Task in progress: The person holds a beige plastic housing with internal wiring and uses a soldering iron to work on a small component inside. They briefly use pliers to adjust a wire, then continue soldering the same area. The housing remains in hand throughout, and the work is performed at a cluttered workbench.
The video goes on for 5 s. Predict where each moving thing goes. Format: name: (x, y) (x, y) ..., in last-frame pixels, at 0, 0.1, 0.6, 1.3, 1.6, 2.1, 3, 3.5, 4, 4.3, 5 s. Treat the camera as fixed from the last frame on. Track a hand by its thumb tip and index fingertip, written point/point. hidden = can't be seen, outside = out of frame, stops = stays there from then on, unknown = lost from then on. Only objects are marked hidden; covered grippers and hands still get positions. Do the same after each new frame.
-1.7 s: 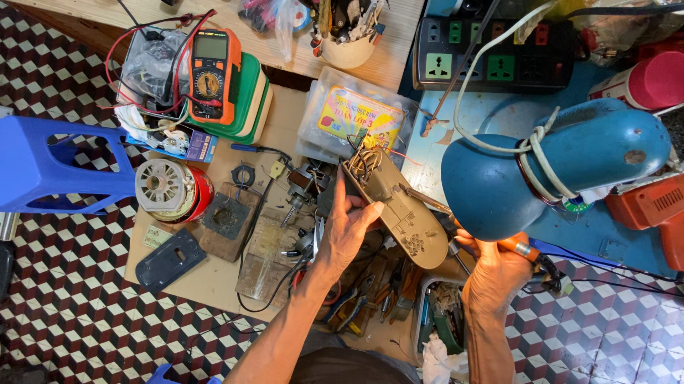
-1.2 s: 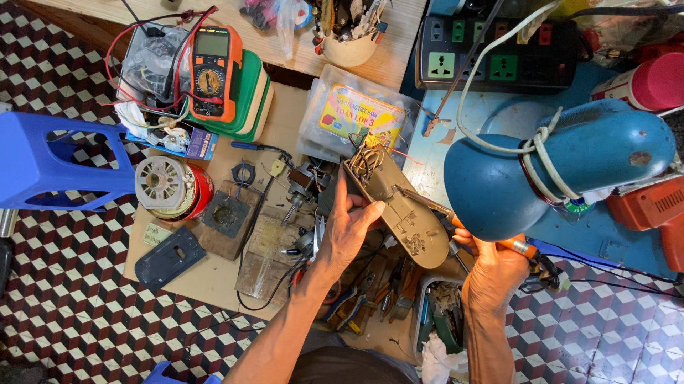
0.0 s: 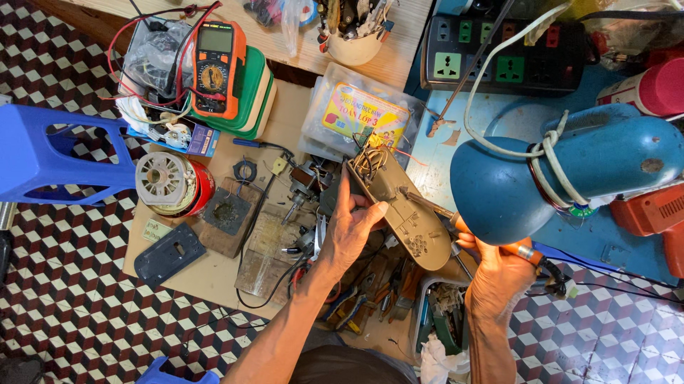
right hand: (478, 222)/(488, 215) (479, 225)/(487, 215) (478, 221)/(490, 213) (475, 221)/(485, 211) (488, 230)/(497, 231) (482, 224)/(494, 220) (487, 223)/(494, 221) (485, 225)/(493, 220) (475, 222)/(489, 211) (478, 221)/(490, 211) (477, 222)/(484, 214)

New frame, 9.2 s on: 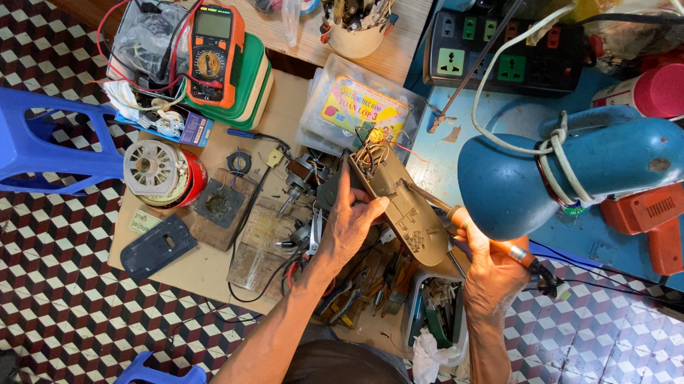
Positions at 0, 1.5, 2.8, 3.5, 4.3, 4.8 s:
right hand: (469, 222)/(481, 211) (466, 229)/(478, 232) (477, 227)/(489, 230) (476, 225)/(485, 229) (478, 224)/(489, 223) (477, 224)/(488, 223)

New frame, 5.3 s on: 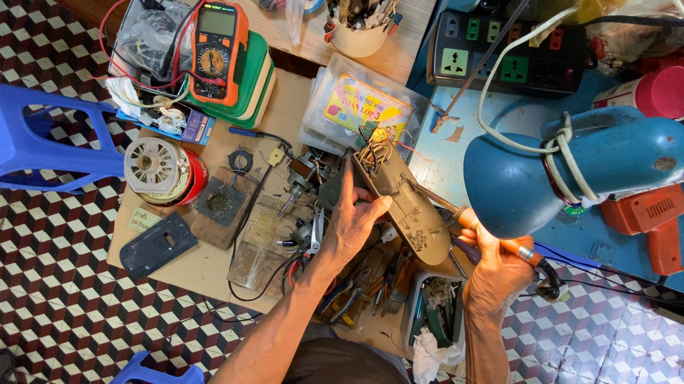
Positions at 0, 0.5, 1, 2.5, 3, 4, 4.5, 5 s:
right hand: (482, 223)/(493, 222) (482, 220)/(493, 223) (486, 220)/(494, 220) (487, 217)/(500, 206) (486, 219)/(498, 210) (483, 224)/(495, 217) (482, 221)/(498, 212) (486, 220)/(500, 220)

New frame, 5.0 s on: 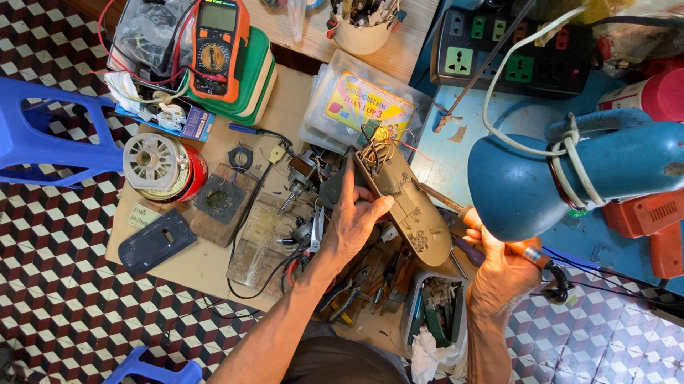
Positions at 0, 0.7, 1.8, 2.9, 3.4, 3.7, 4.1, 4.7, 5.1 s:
orange-handled soldering iron: (484, 225) (483, 224) (484, 226) (476, 224) (471, 227) (469, 226) (467, 232) stops
right hand: (488, 222)/(502, 222) (489, 222)/(501, 218) (485, 223)/(501, 213) (474, 219)/(492, 212) (468, 222)/(483, 216) (477, 226)/(488, 229) (473, 235)/(483, 235) (472, 236)/(485, 238) (475, 239)/(487, 239)

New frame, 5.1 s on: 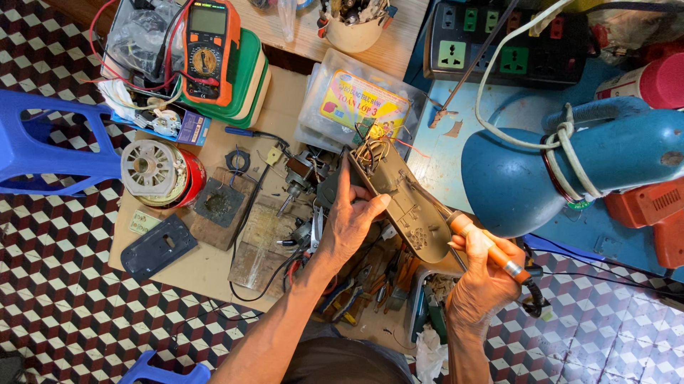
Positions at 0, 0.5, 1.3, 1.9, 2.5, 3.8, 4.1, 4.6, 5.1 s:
orange-handled soldering iron: (468, 230) (475, 228) (466, 219) (465, 226) (456, 227) (456, 227) (446, 233) (447, 240) (446, 241)
right hand: (475, 233)/(487, 233) (480, 228)/(491, 233) (469, 218)/(483, 207) (462, 227)/(475, 219) (453, 236)/(471, 226) (449, 233)/(465, 218) (439, 239)/(455, 231) (448, 248)/(463, 246) (446, 246)/(458, 246)

